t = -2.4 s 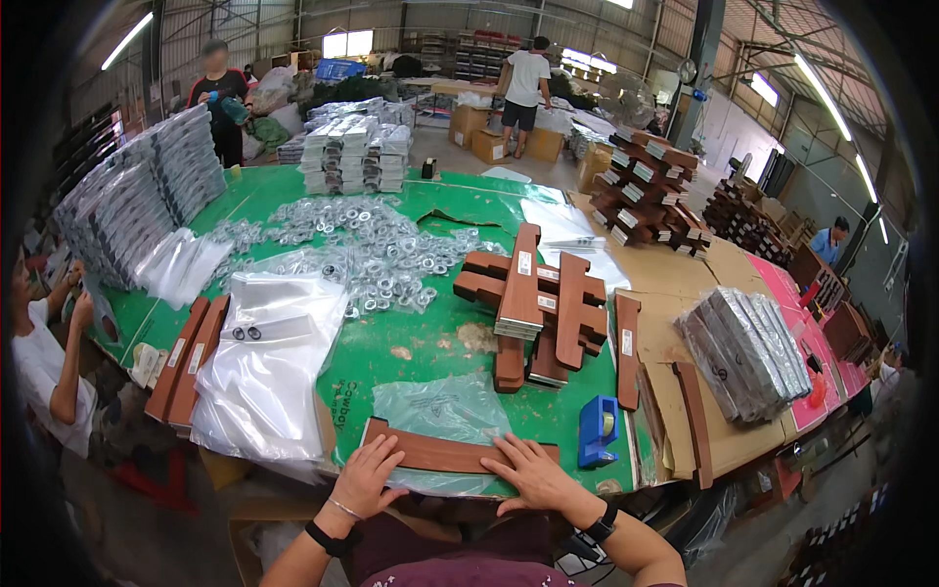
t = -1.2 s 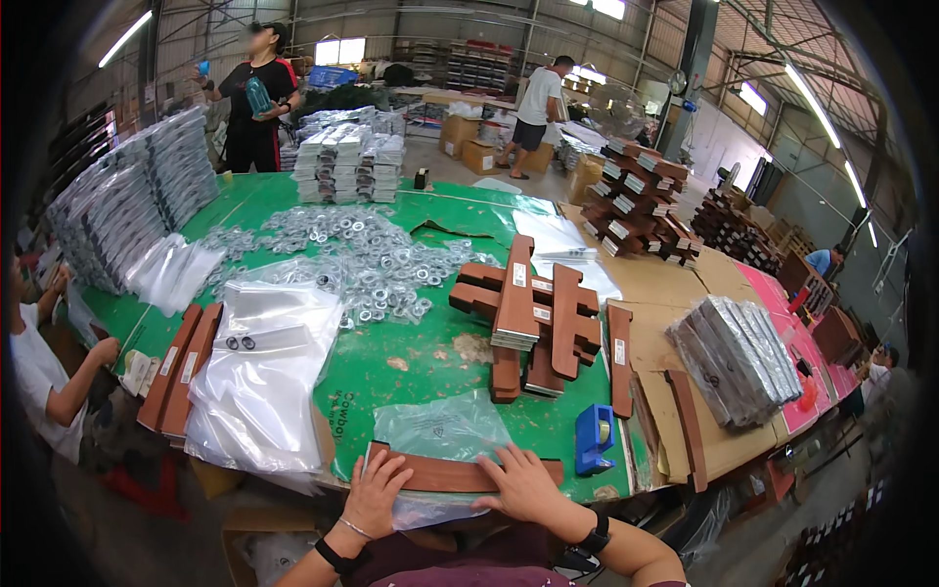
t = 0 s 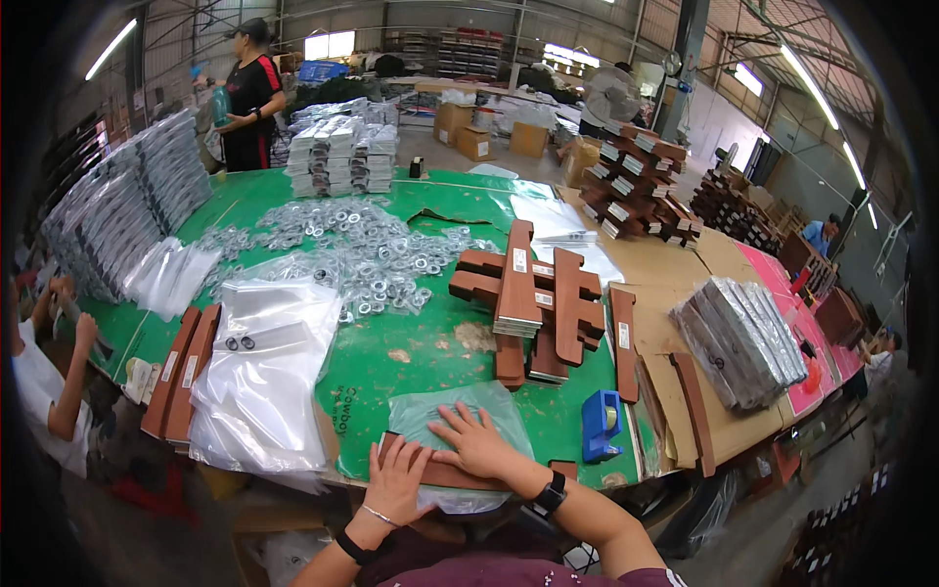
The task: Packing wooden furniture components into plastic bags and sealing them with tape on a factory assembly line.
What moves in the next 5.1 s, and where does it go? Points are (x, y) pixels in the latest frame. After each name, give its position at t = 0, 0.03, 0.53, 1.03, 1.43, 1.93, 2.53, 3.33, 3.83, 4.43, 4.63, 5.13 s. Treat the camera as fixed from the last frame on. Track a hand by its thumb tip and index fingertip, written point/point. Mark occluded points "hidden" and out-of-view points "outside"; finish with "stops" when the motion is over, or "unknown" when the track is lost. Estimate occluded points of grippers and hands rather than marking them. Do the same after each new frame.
brown wooden furniture leg: (467, 475) (467, 476) (457, 481) (456, 485) (454, 483) (451, 487) (446, 473) (441, 473) (450, 487) (457, 459) (455, 461) (449, 462)
left hand: (434, 506)/(430, 455) (433, 505)/(429, 454) (419, 504)/(423, 463) (401, 495)/(420, 465) (386, 484)/(407, 461) (391, 498)/(405, 481) (384, 484)/(388, 482) (454, 504)/(463, 475) (464, 514)/(475, 477) (466, 483)/(462, 442) (472, 480)/(468, 442) (478, 489)/(486, 457)
right hand: (434, 458)/(432, 421) (434, 457)/(432, 422) (428, 442)/(431, 407) (446, 460)/(448, 424) (489, 494)/(491, 457) (487, 496)/(490, 458) (512, 501)/(513, 456) (492, 499)/(497, 462) (510, 476)/(512, 469) (531, 484)/(529, 476) (529, 491)/(529, 482) (469, 448)/(452, 431)

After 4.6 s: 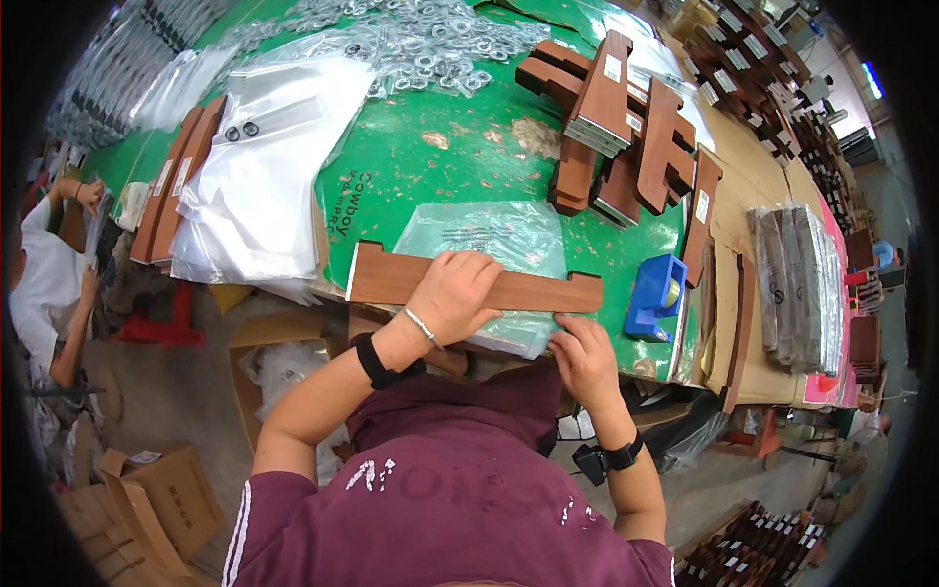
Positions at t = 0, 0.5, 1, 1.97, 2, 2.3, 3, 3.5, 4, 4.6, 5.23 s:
brown wooden furniture leg: (478, 288) (471, 287) (465, 287) (459, 277) (460, 276) (470, 276) (477, 284) (490, 295) (486, 290) (486, 302) (495, 299)
left hand: (493, 316)/(501, 267) (497, 328)/(517, 292) (497, 329)/(516, 302) (429, 320)/(434, 291) (428, 321)/(432, 292) (421, 326)/(426, 306) (426, 315)/(428, 313) (440, 272)/(439, 268) (450, 263)/(435, 258) (440, 260)/(435, 249) (501, 306)/(507, 285)
right hand: (554, 349)/(557, 338) (499, 275)/(484, 248) (478, 246)/(474, 210) (532, 333)/(527, 297) (533, 342)/(528, 306) (537, 341)/(533, 306) (541, 338)/(543, 302) (537, 351)/(542, 324) (550, 318)/(556, 317) (539, 318)/(529, 295) (619, 179)/(650, 167)

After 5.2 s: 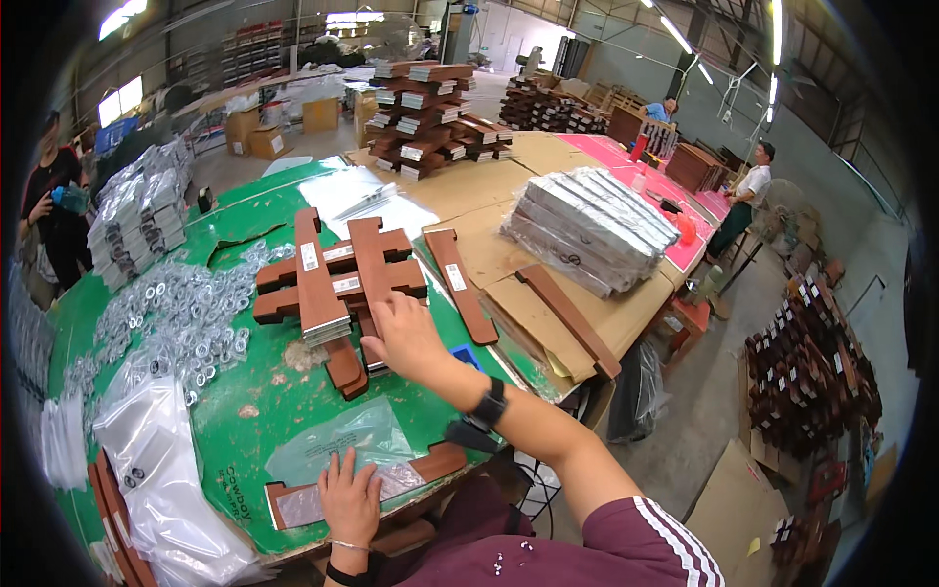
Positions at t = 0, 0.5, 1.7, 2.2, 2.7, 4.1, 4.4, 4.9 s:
small translucent plastic bag: (349, 455) (342, 456) (333, 445) (325, 449) (310, 451) (353, 480) (347, 481) (337, 483)
brown wooden furniture leg: (374, 279) (390, 279) (357, 482) (362, 477) (357, 482) (372, 476) (365, 478) (353, 482)
brown wooden leg with white label: (459, 285) (459, 285) (459, 285) (459, 285) (459, 285) (459, 284) (466, 270) (300, 465)
left hand: (380, 484)/(371, 468) (383, 478)/(376, 465) (344, 518)/(287, 471) (341, 511)/(297, 468) (343, 508)/(273, 456) (423, 525)/(407, 486) unknown
right hand: (367, 337)/(378, 308) (381, 303)/(379, 296) (433, 477)/(404, 443) (374, 452)/(354, 413) (340, 429)/(338, 420) (457, 302)/(468, 284) (474, 295)/(481, 273) (422, 463)/(389, 446)

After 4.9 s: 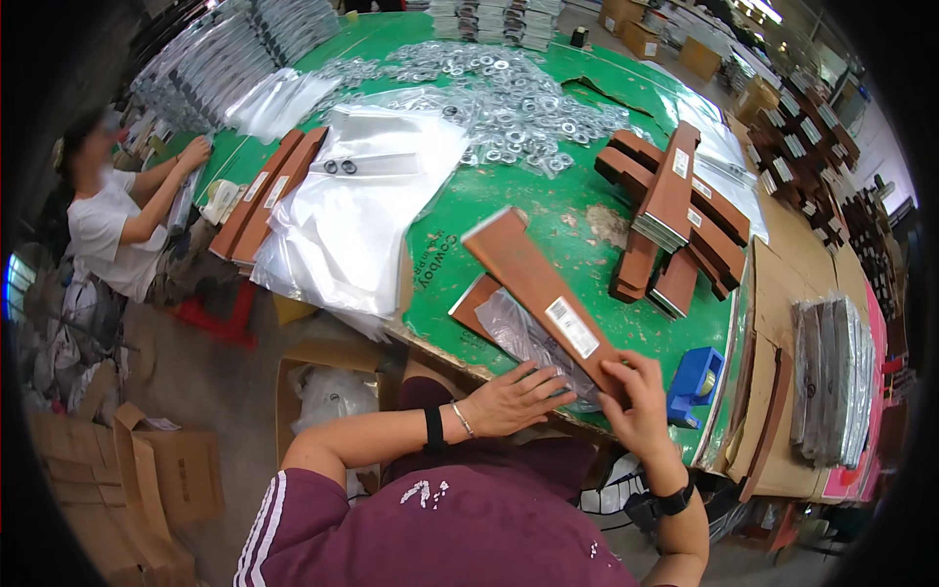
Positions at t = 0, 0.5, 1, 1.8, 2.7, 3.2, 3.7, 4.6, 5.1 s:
small translucent plastic bag: (525, 338) (555, 389) (535, 371) hidden hidden hidden hidden hidden hidden
brown wooden leg with white label: (550, 302) (530, 345) (530, 345) (581, 336) (517, 301) stops
large clear plastic bag: (359, 203) (359, 203) (359, 203) (359, 203) (370, 189) (394, 139) (383, 153) (377, 187) (361, 181)
small packet of metal washers: hidden hidden hidden hidden hidden hidden hidden (574, 178) (558, 193)
left hand: (543, 419)/(572, 393) (488, 352)/(473, 288) (483, 339)/(464, 271) (396, 257)/(391, 244) (294, 148)/(301, 153) (448, 163)/(444, 164) (457, 212)/(435, 195) (383, 225)/(392, 212) (362, 196)/(377, 187)
right hand: (606, 399)/(610, 362) (605, 418)/(607, 370) (558, 390)/(575, 328) (600, 390)/(626, 330) (519, 362)/(514, 315) (452, 240)/(490, 214) (454, 188)/(463, 198) (565, 188)/(582, 162) (562, 183)/(560, 183)

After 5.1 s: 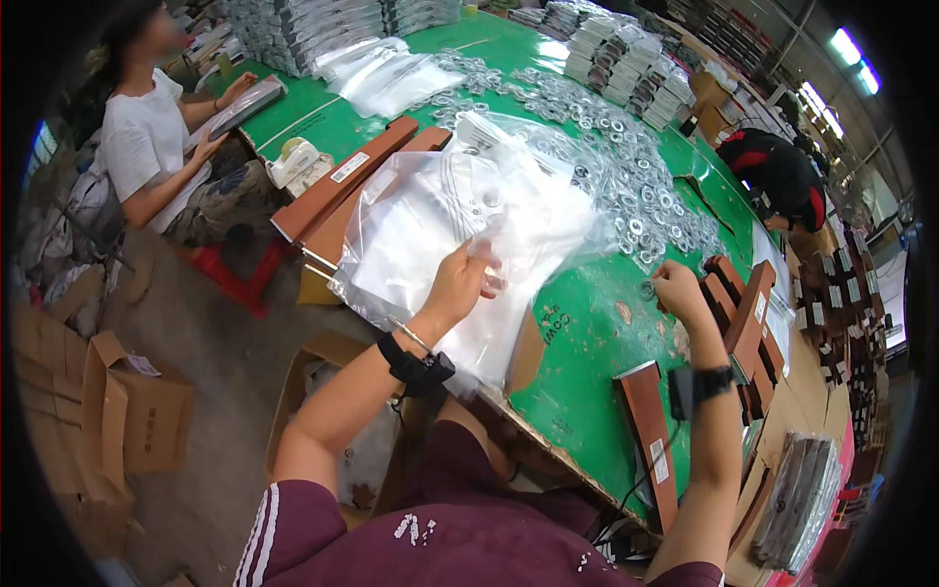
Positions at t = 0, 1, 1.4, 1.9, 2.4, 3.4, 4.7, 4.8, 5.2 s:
small translucent plastic bag: hidden (647, 484) (633, 472) (634, 476) (653, 410) (668, 479) hidden hidden hidden
brown wooden leg with white label: (654, 440) (654, 440) (648, 436) (650, 438) (653, 452) (654, 526) (658, 415) (643, 411) (625, 411)
large clear plastic bag: (481, 220) (640, 133) (671, 312) (618, 320) (603, 324) (645, 346) (660, 407) (652, 398) (645, 382)
small packet of metal washers: (648, 291) hidden hidden hidden hidden hidden (606, 333) (603, 331) (593, 322)
left hand: (484, 242)/(492, 231) (684, 2)/(693, 21) (688, 280)/(667, 277) (603, 324)/(602, 330) (577, 313)/(585, 313) (661, 372)/(654, 363) (654, 521)/(676, 507) (648, 519)/(667, 508) (676, 461)/(691, 450)
right hand: (656, 285)/(652, 282) (706, 406)/(709, 385) (631, 442)/(649, 432) (621, 452)/(649, 433) (624, 457)/(666, 416) (627, 537)/(664, 484) (635, 419)/(648, 381) (624, 413)/(652, 374) (602, 410)/(630, 370)

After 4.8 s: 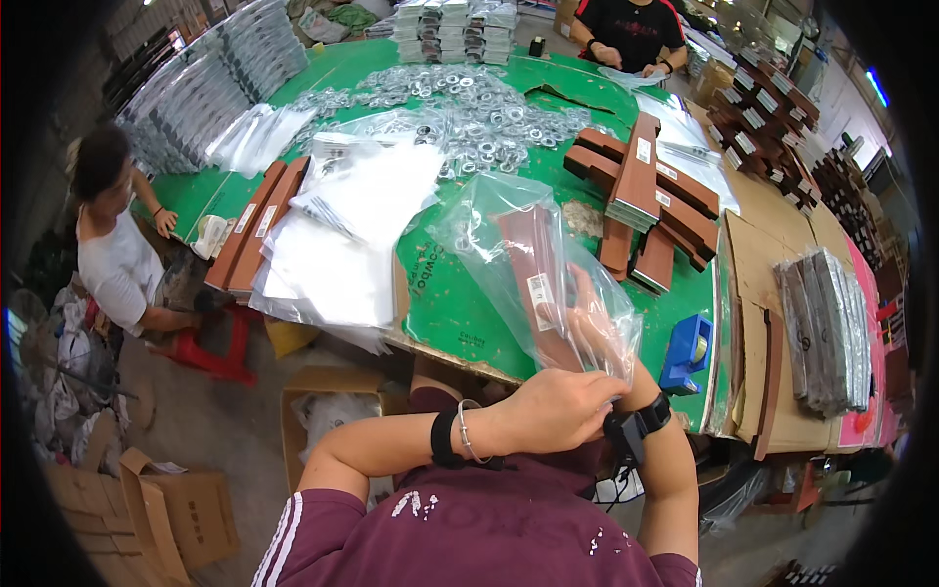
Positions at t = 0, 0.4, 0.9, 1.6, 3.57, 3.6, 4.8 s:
brown wooden leg with white label: (538, 291) (526, 300) (536, 286) (540, 270) (546, 310) stops
large clear plastic bag: (536, 271) (527, 262) (553, 292) (564, 298) (586, 321) (587, 321) (583, 299)
left hand: (606, 407)/(624, 387) (608, 332)/(619, 312) (560, 400)/(571, 381) (482, 211)/(478, 188) (548, 228)/(519, 202) (547, 226)/(517, 203) (500, 218)/(477, 215)
right hand: (542, 309)/(569, 266) (527, 318)/(539, 269) (537, 295)/(547, 260) (520, 282)/(519, 256) (591, 347)/(599, 315) (599, 363)/(610, 331) (660, 359)/(652, 355)

